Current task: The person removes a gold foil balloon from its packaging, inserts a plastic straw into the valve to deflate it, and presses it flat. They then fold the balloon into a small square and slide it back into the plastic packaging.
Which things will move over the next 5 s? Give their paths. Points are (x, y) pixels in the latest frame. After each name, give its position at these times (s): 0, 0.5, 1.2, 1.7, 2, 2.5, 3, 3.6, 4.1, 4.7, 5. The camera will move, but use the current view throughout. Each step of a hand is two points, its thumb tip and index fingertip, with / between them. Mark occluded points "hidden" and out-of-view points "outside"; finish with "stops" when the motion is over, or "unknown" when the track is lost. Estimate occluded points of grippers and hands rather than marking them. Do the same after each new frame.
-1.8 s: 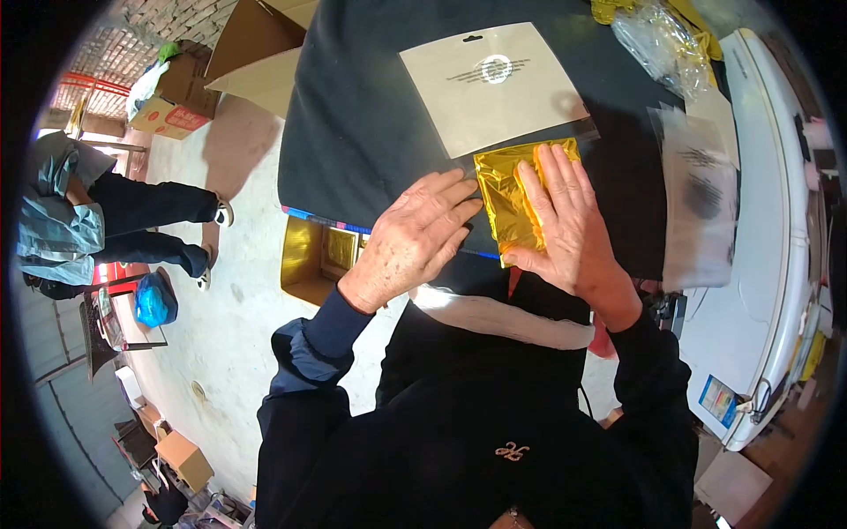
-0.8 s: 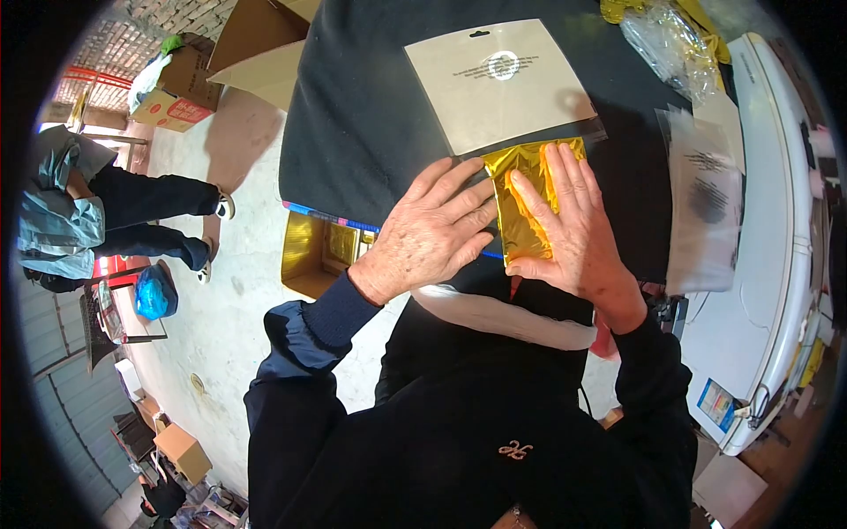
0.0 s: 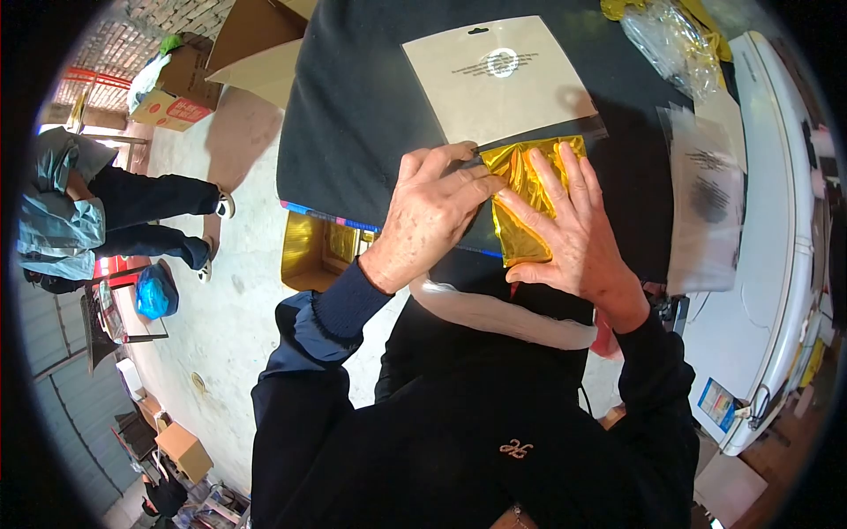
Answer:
left hand: (475, 199)/(504, 180) (482, 182)/(495, 161) (485, 156)/(499, 135) (487, 160)/(490, 148) (476, 242)/(487, 211) (479, 251)/(491, 222) (487, 256)/(496, 222) (467, 256)/(493, 230) (478, 254)/(498, 226) stops
right hand: (505, 277)/(500, 195) (505, 278)/(498, 199) (504, 276)/(500, 198) (508, 274)/(496, 197) (507, 277)/(497, 198) (508, 277)/(503, 192) (505, 275)/(503, 195) (506, 280)/(502, 195) (509, 276)/(501, 196) (513, 271)/(500, 194) (516, 252)/(502, 192)

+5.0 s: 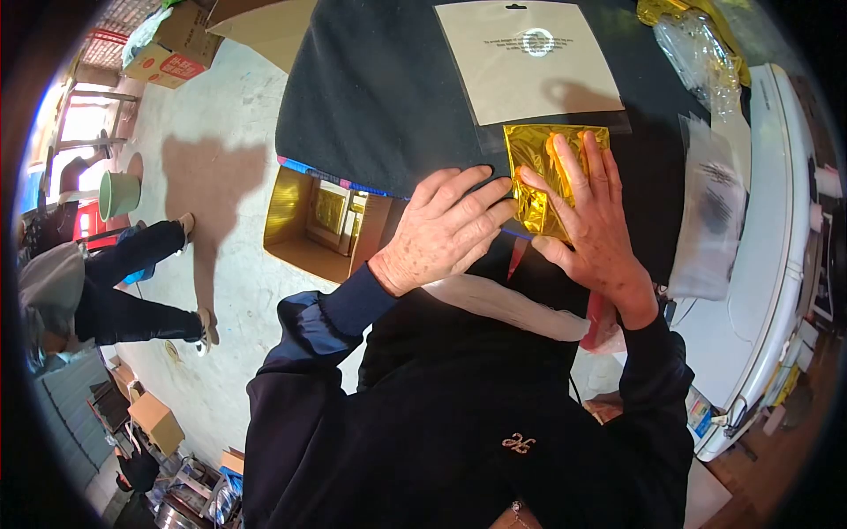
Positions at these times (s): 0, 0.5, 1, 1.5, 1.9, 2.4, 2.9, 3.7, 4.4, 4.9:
left hand: (488, 229)/(512, 203) (487, 231)/(515, 203) (490, 230)/(518, 202) (485, 228)/(512, 201) (482, 230)/(510, 210) (494, 235)/(515, 214) (495, 239)/(516, 210) (485, 235)/(517, 206) (488, 200)/(508, 188) (489, 233)/(510, 205)
right hand: (528, 236)/(522, 172) (558, 218)/(533, 164) (523, 248)/(524, 170) (516, 258)/(524, 172) (529, 247)/(524, 171) (534, 238)/(524, 169) (528, 244)/(520, 177) (523, 247)/(520, 177) stops

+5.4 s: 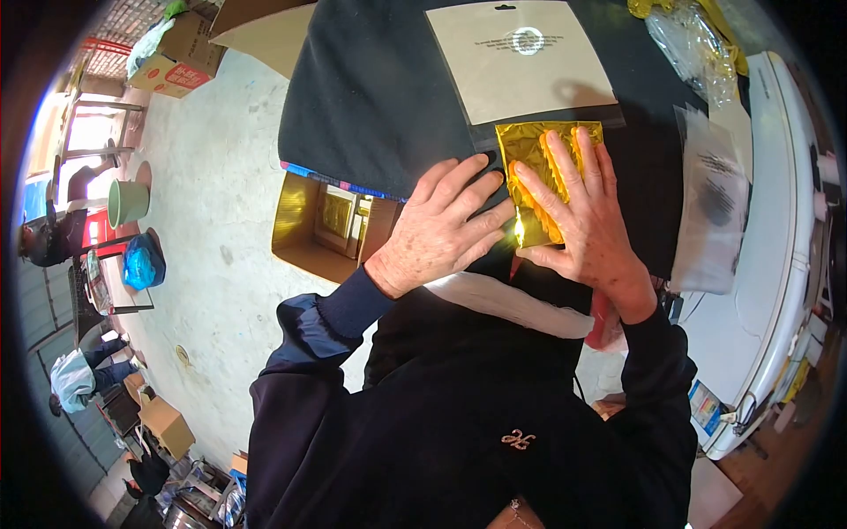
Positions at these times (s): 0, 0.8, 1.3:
left hand: (494, 236)/(511, 205) (500, 233)/(513, 209) (507, 198)/(532, 155)

